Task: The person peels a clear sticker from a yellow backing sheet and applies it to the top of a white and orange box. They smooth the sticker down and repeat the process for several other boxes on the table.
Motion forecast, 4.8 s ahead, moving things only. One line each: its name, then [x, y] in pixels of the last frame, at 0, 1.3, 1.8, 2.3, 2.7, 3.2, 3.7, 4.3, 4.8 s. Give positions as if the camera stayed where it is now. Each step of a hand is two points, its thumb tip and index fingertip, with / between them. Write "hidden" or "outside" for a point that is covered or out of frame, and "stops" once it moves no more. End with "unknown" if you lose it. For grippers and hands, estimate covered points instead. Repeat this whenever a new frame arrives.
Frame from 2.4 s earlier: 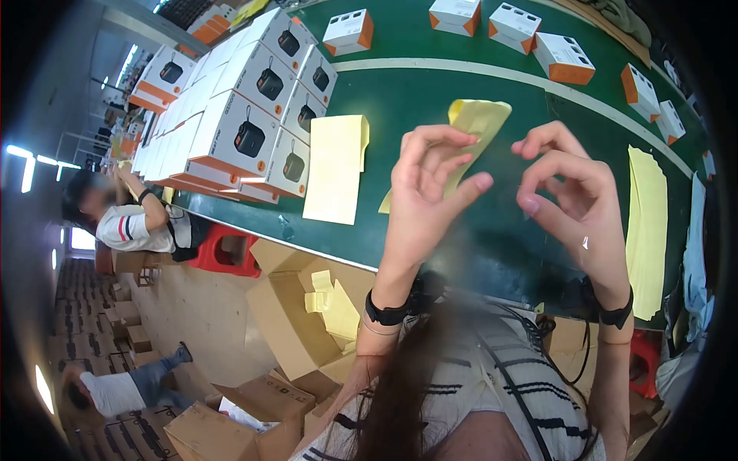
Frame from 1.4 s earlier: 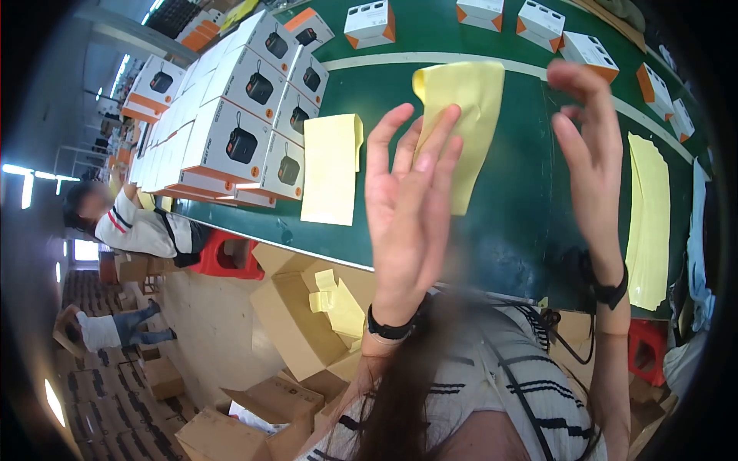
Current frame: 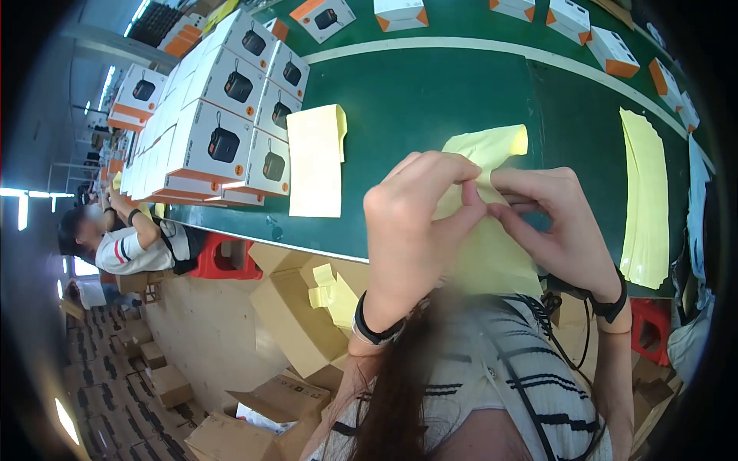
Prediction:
yellow backing sheet: [487, 207] [497, 159] [535, 192] [512, 219] [452, 214] [424, 196] [424, 196] [424, 196] [433, 205]
clear round sticker: hidden hidden hidden [532, 129] [531, 104] [498, 163] hidden hidden [464, 105]
left hand: [465, 195]/[464, 173] [458, 155]/[455, 134] [512, 167]/[527, 148] [442, 179]/[393, 136] [414, 202]/[399, 166] [483, 196]/[478, 156] [483, 193]/[483, 184] [482, 198]/[484, 185] [393, 194]/[385, 173]
right hand: [496, 208]/[489, 185] [532, 176]/[519, 124] [544, 195]/[526, 136] [531, 197]/[510, 123] [540, 161]/[526, 99] [511, 231]/[484, 155] [527, 191]/[505, 152] [506, 182]/[507, 168] [498, 132]/[480, 103]

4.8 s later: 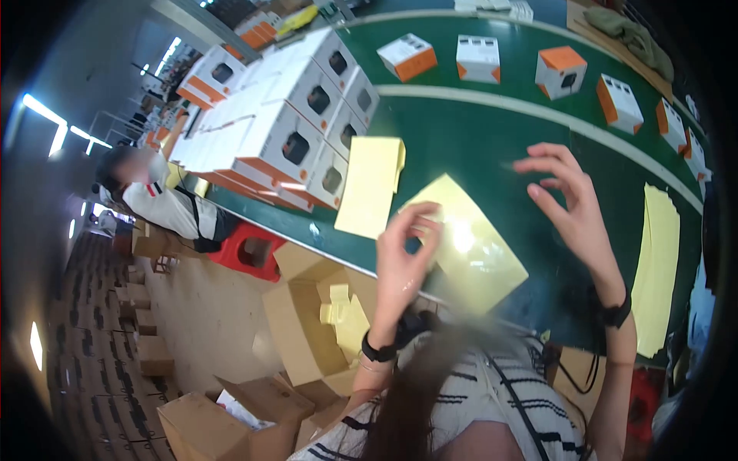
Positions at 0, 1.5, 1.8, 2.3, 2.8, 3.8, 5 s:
yellow backing sheet: [467, 244] [516, 218] [519, 217] [519, 226] [497, 202] [509, 228] [521, 226]
clear round sticker: [510, 166] [533, 146] [556, 139] [573, 140] [568, 138] [549, 157] [557, 157]
left hand: [437, 227]/[434, 209] [483, 240]/[483, 218] [490, 236]/[485, 221] [485, 238]/[488, 220] [469, 226]/[468, 203] [477, 237]/[472, 213] [484, 236]/[482, 222]
right hand: [532, 193]/[522, 167] [511, 229]/[551, 158] [517, 225]/[568, 152] [520, 228]/[579, 154] [522, 221]/[575, 148] [516, 246]/[548, 165] [527, 244]/[513, 218]

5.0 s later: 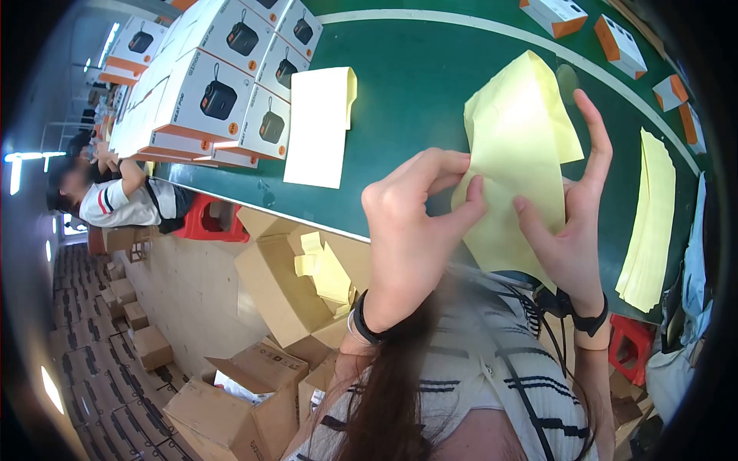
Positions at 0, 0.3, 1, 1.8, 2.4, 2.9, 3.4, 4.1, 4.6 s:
yellow backing sheet: [517, 167] [520, 171] [517, 166] [566, 131] [622, 137] [623, 147] [602, 120] [534, 158] [561, 234]
white and orange box: hidden hidden hidden hidden hidden hidden hidden [623, 102] [631, 177]
clear round sticker: [567, 82] [569, 83] [581, 84] [615, 65] [673, 94] [680, 122] [647, 66] [633, 34] hidden
clear round sticker: hidden hidden hidden hidden [602, 181] [601, 192] [539, 125] [397, 41] hidden
left hand: [469, 182]/[466, 163] [462, 181]/[462, 162] [467, 192]/[465, 179] [519, 187]/[543, 180] [566, 188]/[600, 205] [563, 195]/[597, 204] [579, 204]/[574, 157] [516, 189]/[392, 60] [497, 253]/[567, 200]
right hand: [529, 194]/[508, 157] [533, 190]/[518, 148] [545, 186]/[553, 116] [559, 164]/[621, 77] [621, 166]/[662, 100] [625, 163]/[669, 121] [590, 136]/[642, 74] [612, 122]/[641, 45] [613, 226]/[642, 191]

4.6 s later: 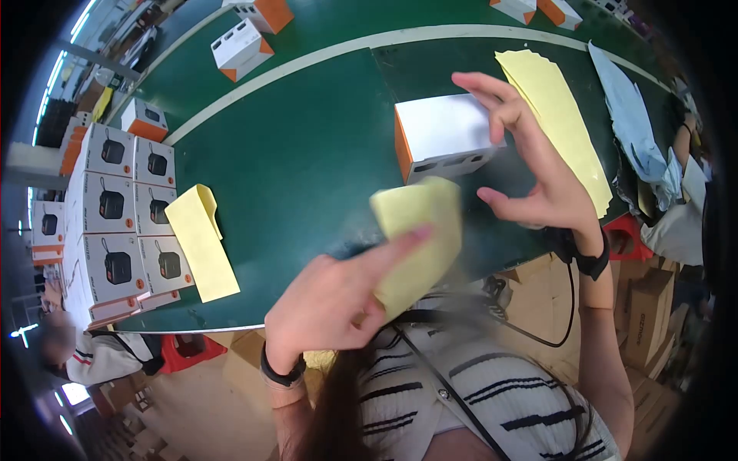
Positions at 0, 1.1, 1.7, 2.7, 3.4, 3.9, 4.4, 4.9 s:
yellow backing sheet: [417, 242] [443, 282] [346, 266] [312, 289] [456, 357] [442, 262] [459, 247] [456, 243]
white and orange box: [447, 138] [441, 126] [435, 14] outside stops
white and orange box: [265, 12] [265, 12] [265, 12] outside [458, 130] [458, 130] [456, 122] [451, 122]
clear round sticker: hidden hidden hidden [254, 233] [468, 223] [507, 152] [474, 142] [466, 140]
left hand: [364, 295]/[400, 208] [386, 325]/[411, 295] [305, 301]/[264, 243] [292, 304]/[241, 248] [418, 337]/[432, 210] [413, 251]/[413, 145] [428, 229]/[444, 129] [427, 231]/[446, 130]
right hand: [483, 189]/[490, 133] [442, 154]/[436, 83] outside outside [486, 236]/[472, 213] [524, 160]/[523, 147] [494, 161]/[498, 145] [486, 153]/[482, 130]

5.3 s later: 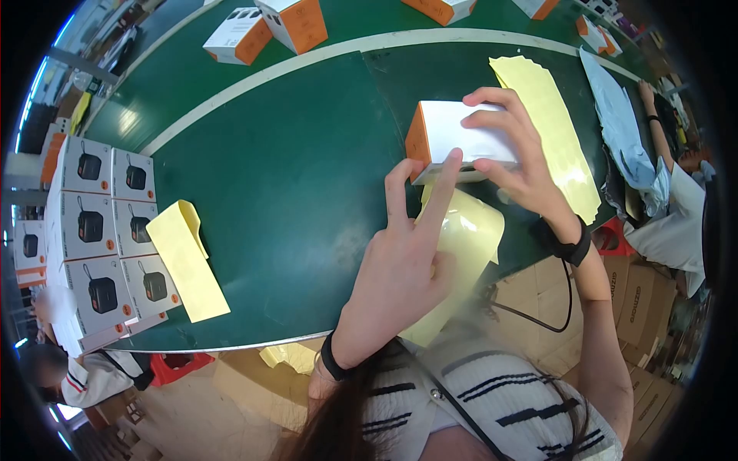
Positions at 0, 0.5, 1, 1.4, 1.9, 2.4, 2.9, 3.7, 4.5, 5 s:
yellow backing sheet: [461, 259] [442, 263] [321, 232] [393, 296] [473, 340] [463, 332] [442, 314] [430, 300] [426, 290] [436, 255]
white and orange box: [461, 141] [470, 78] outside stops
white and orange box: [294, 21] [294, 21] outside [408, 98] [427, 165] [427, 165] [417, 159] [417, 150] stops
clear round sticker: hidden hidden hidden hidden hidden [479, 255] [433, 72] [438, 185] [430, 172] hidden
left hand: [428, 254]/[455, 155] [400, 237]/[418, 132] [289, 247]/[238, 179] [354, 289]/[378, 218] [498, 279]/[502, 281] [466, 265]/[475, 280] [438, 264]/[404, 178] [419, 258]/[393, 172] [407, 257]/[392, 174] [405, 259]/[396, 179]
right hand: [473, 163]/[468, 126] [488, 54]/[475, 23] outside [449, 122]/outside [456, 230]/[506, 80] [487, 257]/[487, 253] [440, 178]/[438, 90] [456, 215]/[456, 194] [444, 189]/[442, 169] [420, 156]/[409, 103]

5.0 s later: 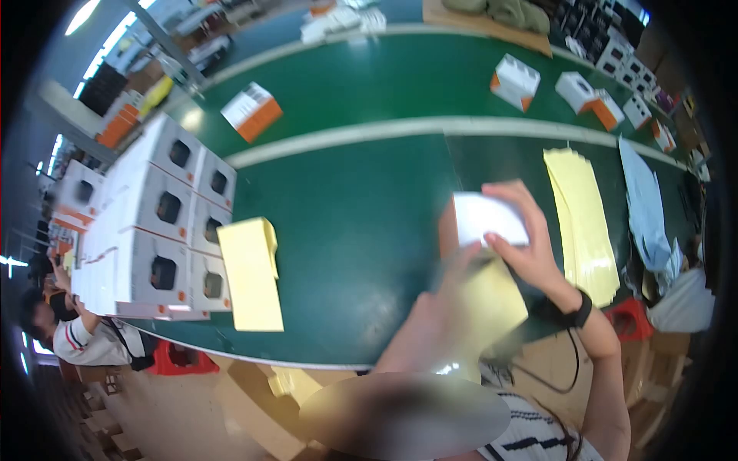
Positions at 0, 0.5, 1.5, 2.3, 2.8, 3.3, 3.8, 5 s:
yellow backing sheet: [484, 311] [478, 315] [417, 252] [454, 297] [457, 302] [446, 305] [469, 298] [460, 322]
white and orange box: [484, 226] [484, 208] [547, 92] stops
left hand: [459, 312]/[465, 248] [445, 304]/[454, 235] [417, 300]/[376, 256] [429, 333]/[303, 267] [434, 321]/[340, 261] [425, 330]/[373, 271] [447, 317]/[384, 227] [435, 303]/[446, 272]
right hand: [487, 234]/[487, 193] [478, 238]/[495, 152] [492, 278]/[506, 209] [492, 308]/[530, 242] [487, 303]/[484, 293] [476, 316]/[476, 300] [486, 292]/[488, 274] [467, 324]/[474, 324]

